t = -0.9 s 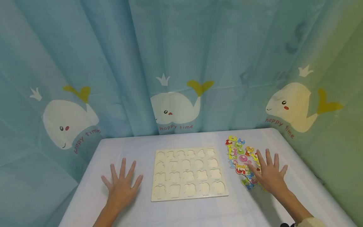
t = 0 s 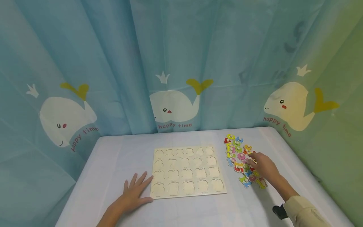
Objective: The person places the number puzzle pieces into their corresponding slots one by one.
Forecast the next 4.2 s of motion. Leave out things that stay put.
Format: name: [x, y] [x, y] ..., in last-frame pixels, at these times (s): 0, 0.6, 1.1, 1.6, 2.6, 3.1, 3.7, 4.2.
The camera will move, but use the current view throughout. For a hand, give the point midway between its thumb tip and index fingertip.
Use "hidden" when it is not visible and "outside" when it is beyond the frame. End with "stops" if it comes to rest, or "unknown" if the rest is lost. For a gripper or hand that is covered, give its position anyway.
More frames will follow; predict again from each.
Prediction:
pink number 0 puzzle piece: [241, 156] [240, 155] [237, 152] [216, 151] [179, 157] [169, 158] [160, 155] [158, 154]
right hand: [248, 161] [240, 158] [236, 153] [217, 152] [180, 157] [168, 157] [160, 155] [157, 153]

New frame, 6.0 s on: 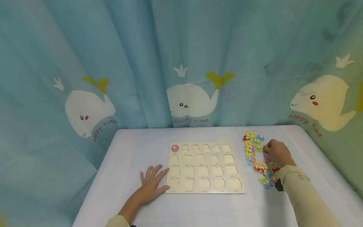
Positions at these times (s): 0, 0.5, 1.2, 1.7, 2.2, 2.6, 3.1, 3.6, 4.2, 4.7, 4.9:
orange-red number 1 puzzle piece: hidden hidden [262, 145] [237, 146] [217, 150] [200, 150] [188, 150] [184, 149] stops
right hand: [268, 150] [269, 153] [260, 145] [238, 146] [217, 149] [200, 148] [188, 149] [185, 148] [184, 147] [201, 146] [218, 141]

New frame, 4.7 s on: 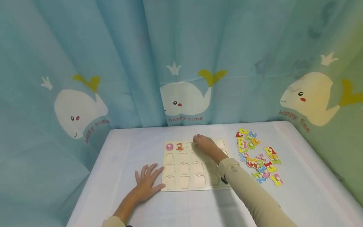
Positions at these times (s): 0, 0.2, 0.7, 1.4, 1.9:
blue number 2 puzzle piece: [252, 134] [252, 134] [252, 133] [252, 132] [216, 127]
right hand: [195, 143] [212, 139] [248, 138] [252, 135] [220, 133]

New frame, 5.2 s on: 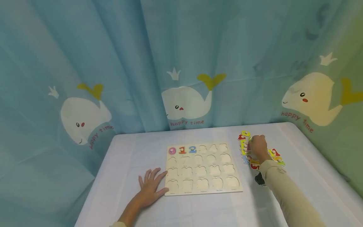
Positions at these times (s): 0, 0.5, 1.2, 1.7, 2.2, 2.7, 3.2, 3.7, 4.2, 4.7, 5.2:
green number 3 puzzle piece: [250, 140] [248, 138] [208, 148] [203, 149] stops
right hand: [252, 142] [247, 136] [208, 149] [203, 149] [202, 149] [203, 148] [203, 149] [218, 146] [242, 137] [243, 140] [236, 138]

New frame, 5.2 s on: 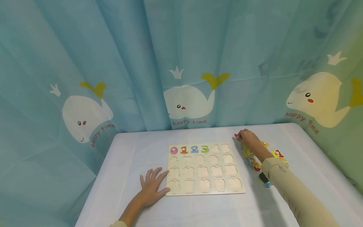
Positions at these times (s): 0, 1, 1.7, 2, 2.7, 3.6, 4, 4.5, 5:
red number 4 puzzle piece: [238, 136] [217, 148] stops
right hand: [239, 139] [216, 150] [214, 150] [215, 150] [222, 148] [249, 139] [254, 140] [265, 143] [262, 147]

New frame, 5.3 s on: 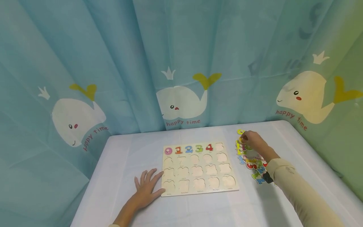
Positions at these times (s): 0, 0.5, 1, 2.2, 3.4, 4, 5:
yellow number 5 puzzle piece: [239, 143] [239, 143] [239, 143] [219, 146] stops
orange number 6 puzzle piece: [244, 139] [242, 140] hidden [253, 144] hidden [253, 142] [194, 159]
right hand: [242, 141] [243, 140] [242, 142] [220, 147] [248, 138] [252, 143] [193, 160]

